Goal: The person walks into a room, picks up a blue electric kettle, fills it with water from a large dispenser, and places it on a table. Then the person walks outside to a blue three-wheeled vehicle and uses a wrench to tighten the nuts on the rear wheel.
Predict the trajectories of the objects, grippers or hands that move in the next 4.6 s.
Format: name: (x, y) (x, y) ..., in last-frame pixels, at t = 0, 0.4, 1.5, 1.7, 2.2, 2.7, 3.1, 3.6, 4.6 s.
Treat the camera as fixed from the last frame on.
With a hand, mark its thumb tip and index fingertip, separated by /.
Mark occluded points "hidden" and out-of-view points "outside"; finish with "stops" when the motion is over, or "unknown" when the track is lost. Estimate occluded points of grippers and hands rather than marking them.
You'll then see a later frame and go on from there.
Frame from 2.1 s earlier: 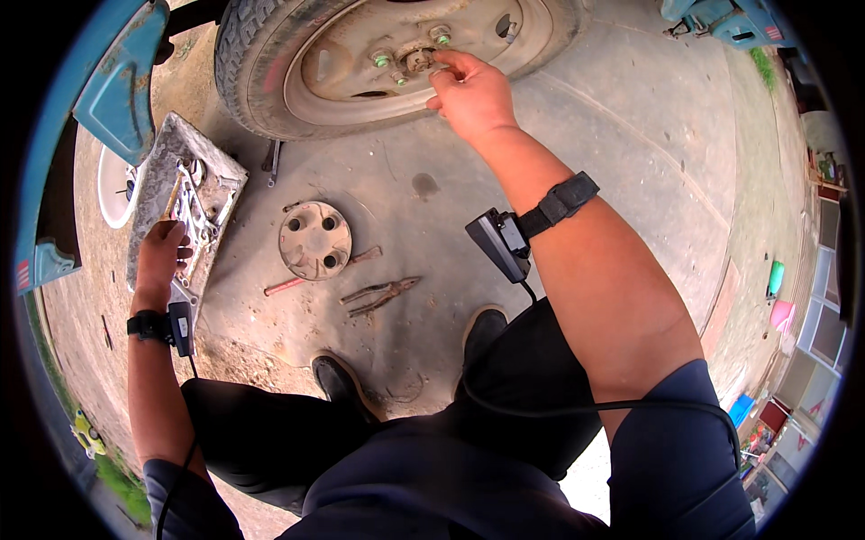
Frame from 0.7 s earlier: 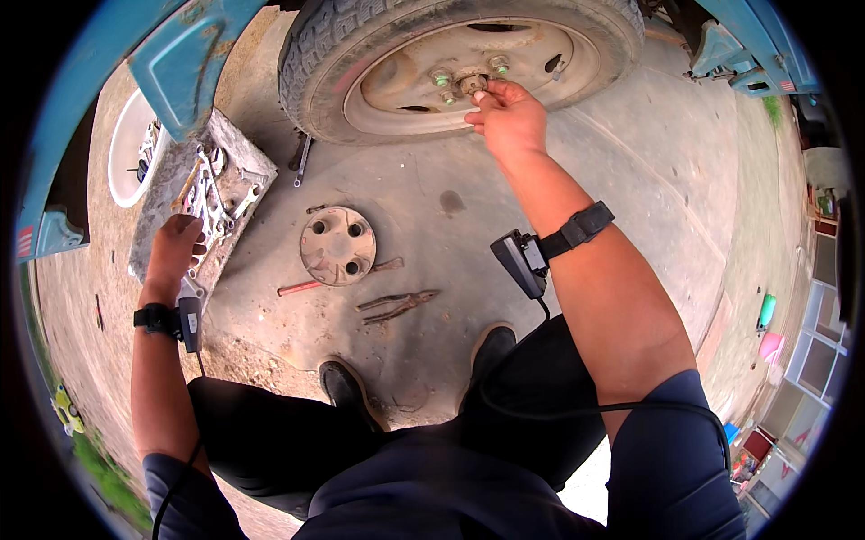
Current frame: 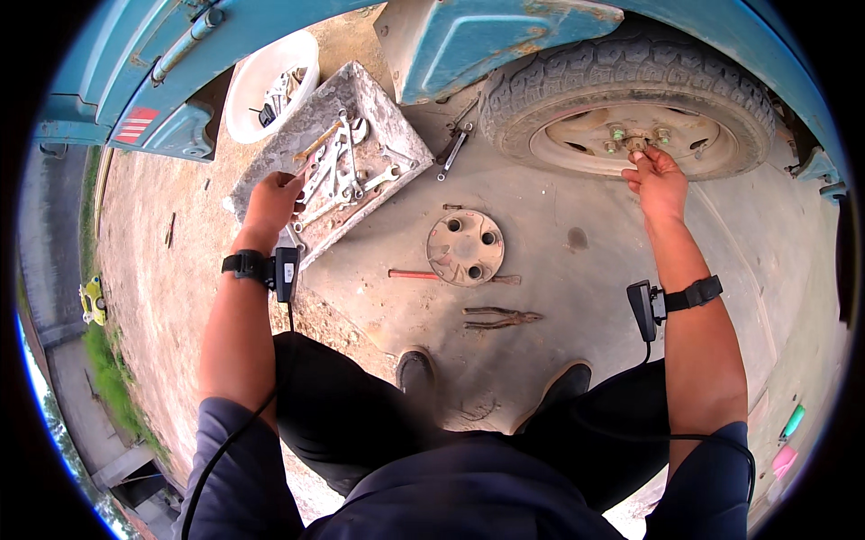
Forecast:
left hand: (302, 178)/(299, 186) (281, 186)/(277, 192) (310, 210)/(303, 195) (309, 214)/(304, 199) (314, 211)/(305, 192) (317, 214)/(306, 199) (314, 216)/(303, 202) (326, 218)/(317, 207) (323, 210)/(311, 199)
right hand: (635, 155)/(638, 148) (640, 156)/(642, 151) (651, 159)/(650, 153) stops

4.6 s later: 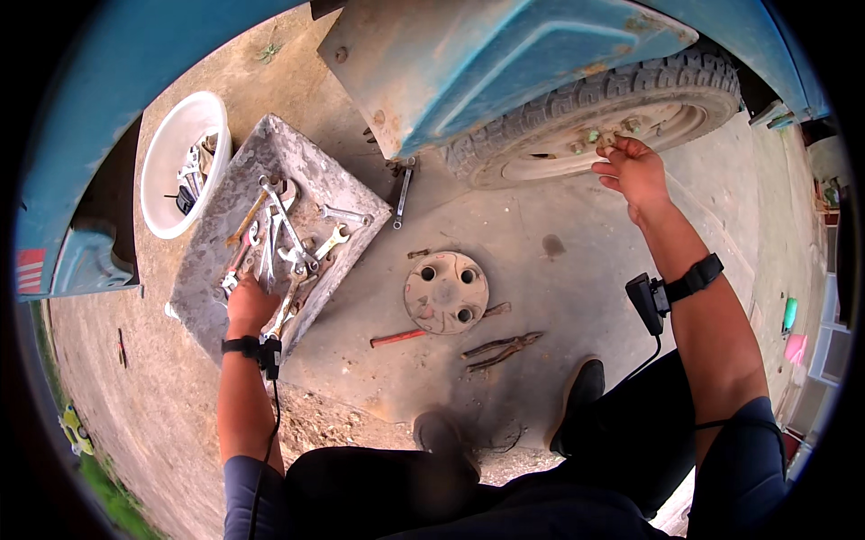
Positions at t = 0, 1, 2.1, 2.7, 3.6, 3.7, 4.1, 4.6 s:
large adjustable wrench: (272, 236) (254, 325) (626, 296) (622, 296) (604, 289) (603, 289) (603, 283) (597, 282)
left hand: (273, 294)/(256, 285) (214, 407)/(209, 386) (619, 275)/(611, 257) (614, 272)/(604, 253) (597, 270)/(586, 254) (597, 266)/(588, 252) (595, 262)/(586, 249) (589, 263)/(578, 251)
right hand: (609, 148)/(605, 141) (594, 151)/(587, 144) (651, 183)/(608, 205) (643, 219)/(601, 212) (621, 218)/(586, 208) (620, 216)/(585, 206) (618, 215)/(583, 204) (612, 218)/(577, 208)

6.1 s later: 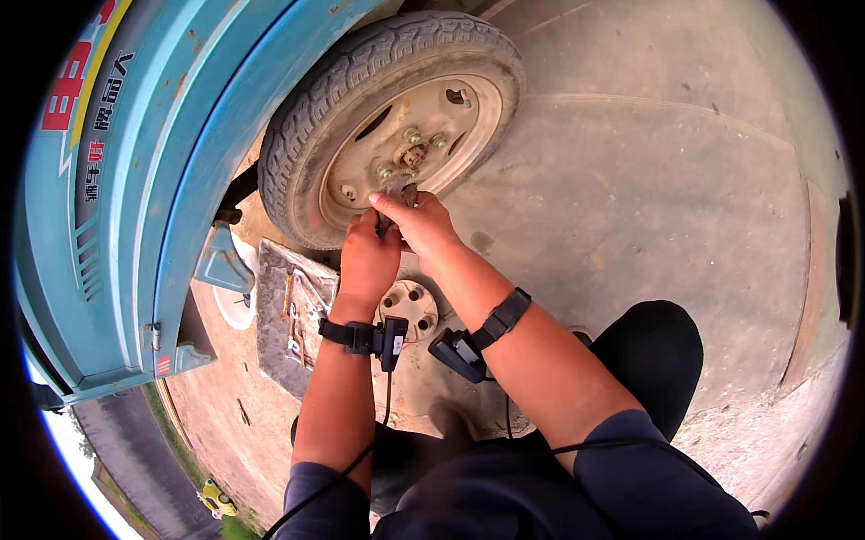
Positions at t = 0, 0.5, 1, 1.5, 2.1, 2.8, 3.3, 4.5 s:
large adjustable wrench: (383, 227) (384, 207) stops
left hand: (395, 227)/(381, 222) (395, 208)/(378, 202) (392, 208)/(379, 204) (393, 206)/(381, 203) (396, 202)/(374, 199) (387, 210)/(366, 218) (397, 193)/(376, 196) (399, 197)/(380, 198)
right hand: (377, 197)/(392, 202) (380, 177)/(386, 184) (382, 174)/(392, 175) (383, 176)/(388, 177) (388, 167)/(388, 179) (385, 170)/(385, 176) (387, 168)/(389, 180) (400, 162)/(402, 199)

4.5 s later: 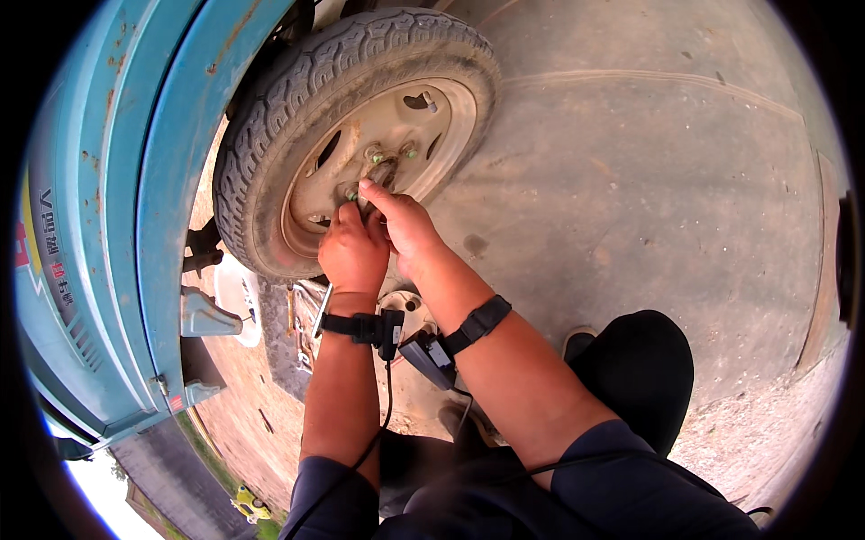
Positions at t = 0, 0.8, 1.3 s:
left hand: (377, 213)/(357, 217) (375, 213)/(357, 220) (361, 284)/(347, 293)
right hand: (370, 179)/(377, 219) (367, 185)/(367, 211) (410, 111)/(440, 116)

